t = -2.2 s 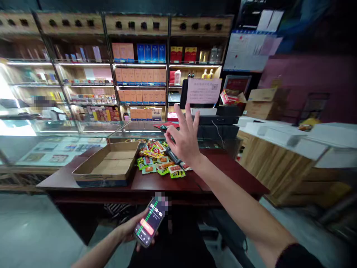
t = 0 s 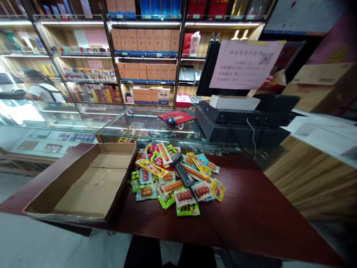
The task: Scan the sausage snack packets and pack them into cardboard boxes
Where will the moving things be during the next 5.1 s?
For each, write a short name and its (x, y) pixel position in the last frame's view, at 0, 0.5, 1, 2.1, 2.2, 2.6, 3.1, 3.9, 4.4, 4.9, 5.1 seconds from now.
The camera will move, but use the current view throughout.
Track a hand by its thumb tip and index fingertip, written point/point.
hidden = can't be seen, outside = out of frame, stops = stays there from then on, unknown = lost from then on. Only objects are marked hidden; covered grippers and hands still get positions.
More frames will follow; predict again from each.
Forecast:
gray handheld barcode scanner: (181, 168) (181, 168) (181, 168) (188, 192) (186, 201) (197, 213) (200, 216) (195, 199) (186, 171) (198, 162) (196, 159)
long yellow sausage packet: (152, 168) (152, 168) (152, 168) (148, 168) (150, 174) (172, 182) (180, 184) (159, 172) (133, 177) (108, 181) (108, 181)

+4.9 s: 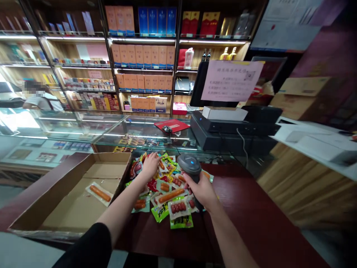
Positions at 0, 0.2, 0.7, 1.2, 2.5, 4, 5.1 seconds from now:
gray handheld barcode scanner: (191, 173) (189, 170) (185, 166) (188, 164) (194, 162) (207, 161) (192, 168)
long yellow sausage packet: (161, 163) (164, 162) (166, 153) (173, 157) (107, 158) (119, 171) (119, 171)
yellow mini-sausage packet: hidden hidden hidden hidden hidden (169, 163) (166, 148)
left hand: (155, 166)/(163, 158) (160, 163)/(166, 159) (170, 155)/(169, 154) (176, 158)/(175, 157) (115, 156)/(109, 154) (176, 166)/(171, 161) (173, 146)/(166, 144)
right hand: (183, 173)/(184, 174) (181, 172)/(183, 174) (179, 169)/(182, 173) (182, 166)/(183, 172) (187, 164)/(187, 166) (203, 164)/(202, 163) (192, 177)/(189, 174)

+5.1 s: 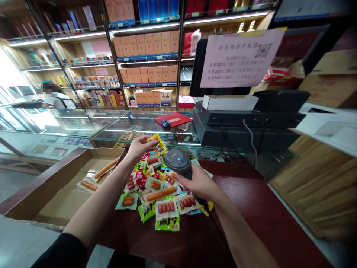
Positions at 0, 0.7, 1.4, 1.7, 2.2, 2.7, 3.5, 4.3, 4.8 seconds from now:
gray handheld barcode scanner: (180, 166) (179, 166) (187, 163) (195, 160) (204, 157) (198, 158) (197, 201) (186, 193) (186, 199)
yellow mini-sausage packet: (157, 144) (147, 145) (99, 178) stops
green sausage snack packet: hidden hidden (163, 155) (163, 155) (163, 155) (164, 155) (183, 157) (184, 153) (174, 146)
left hand: (159, 141)/(154, 139) (149, 143)/(144, 142) (103, 150)/(100, 149) (147, 150)/(143, 149) (162, 158)/(161, 152) (163, 157)/(161, 155) (177, 155)/(178, 153) (175, 152)/(176, 149) (160, 148)/(161, 146)
right hand: (176, 176)/(175, 173) (174, 175)/(176, 173) (179, 171)/(182, 169) (187, 167)/(188, 164) (198, 164)/(197, 160) (192, 166)/(194, 163) (185, 198)/(189, 207) (175, 191)/(177, 199) (173, 197)/(176, 200)

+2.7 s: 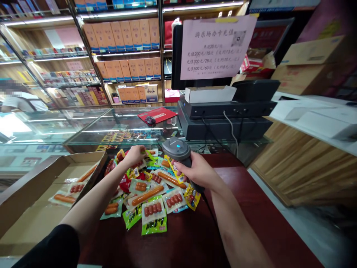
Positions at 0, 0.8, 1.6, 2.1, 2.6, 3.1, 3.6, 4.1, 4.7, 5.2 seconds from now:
gray handheld barcode scanner: (180, 156) (180, 201) (167, 195) (168, 202) (147, 205) (186, 209) (208, 206) (201, 205) (173, 199) (170, 195)
green sausage snack packet: (150, 154) (167, 155) (168, 151) (156, 145) (51, 161) (76, 192) stops
long yellow sausage packet: (176, 170) (176, 170) (176, 170) (176, 170) (176, 170) (176, 170) (176, 170) (176, 170) (166, 166) (164, 167)
left hand: (148, 156)/(145, 154) (159, 154)/(160, 152) (155, 152)/(158, 147) (138, 149)/(141, 146) (22, 175)/(20, 173) (123, 154)/(123, 149) (169, 169)/(180, 164) (172, 169)/(177, 169) (169, 167)/(171, 167) (167, 169)/(166, 171)
right hand: (174, 164)/(176, 161) (168, 201)/(173, 208) (156, 195)/(158, 202) (153, 202)/(159, 203) (129, 208)/(139, 205) (168, 207)/(174, 205) (194, 199)/(196, 201) (188, 200)/(192, 203) (159, 197)/(163, 202) (156, 193)/(160, 198)

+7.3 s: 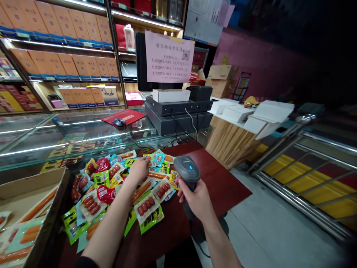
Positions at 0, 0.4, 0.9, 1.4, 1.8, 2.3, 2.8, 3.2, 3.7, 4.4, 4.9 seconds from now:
gray handheld barcode scanner: (187, 178) (185, 182) (173, 188) (168, 190) (168, 191) (168, 190) (170, 190) (157, 187) (181, 184) (189, 183) (187, 185)
green sausage snack packet: (133, 162) (147, 159) (153, 157) (150, 156) (150, 157) (151, 157) (133, 158) outside outside stops
long yellow sausage packet: (158, 176) (158, 176) (158, 176) (158, 176) (158, 176) (158, 176) (158, 176) (158, 176) (158, 176) (158, 176) (147, 161)
left hand: (147, 167)/(150, 162) (150, 163)/(151, 162) (152, 162)/(150, 157) (149, 159)/(147, 157) (150, 160)/(148, 158) (149, 161)/(148, 158) (131, 162)/(128, 159) outside (128, 164)/(124, 162) (151, 178)/(155, 173) (144, 170)/(146, 166)
right hand: (178, 178)/(179, 182) (175, 183)/(177, 186) (164, 192)/(167, 194) (159, 195)/(162, 196) (159, 195)/(163, 197) (160, 194)/(163, 198) (159, 197)/(163, 198) (144, 195)/(149, 196) (168, 187)/(173, 191) (178, 182)/(182, 187) (175, 186)/(180, 190)

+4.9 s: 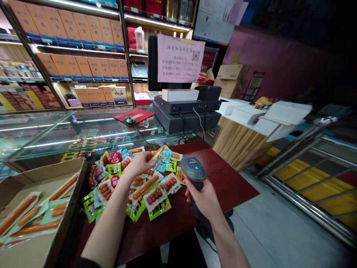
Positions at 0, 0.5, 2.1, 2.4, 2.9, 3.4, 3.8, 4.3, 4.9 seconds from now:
gray handheld barcode scanner: (194, 179) (168, 169) (151, 179) (138, 183) (184, 175) (194, 178) (180, 185) (166, 172) (151, 170)
long yellow sausage packet: (157, 155) (155, 154) (70, 169) (25, 225) stops
long yellow sausage packet: (144, 187) (144, 187) (144, 187) (144, 187) (144, 187) (144, 187) (154, 180) (143, 166) (138, 164)
left hand: (153, 164)/(155, 161) (159, 163)/(159, 160) (64, 182)/(65, 173) (25, 194)/(15, 185) (144, 166)/(139, 158) (155, 173)/(154, 172) (152, 186)/(153, 180) (145, 163)/(147, 159) (139, 162)/(142, 162)
right hand: (183, 179)/(187, 183) (159, 174)/(162, 175) (138, 185)/(143, 185) (123, 192)/(131, 190) (172, 178)/(175, 182) (184, 178)/(186, 181) (171, 187)/(173, 190) (157, 177)/(161, 178) (142, 174)/(146, 178)

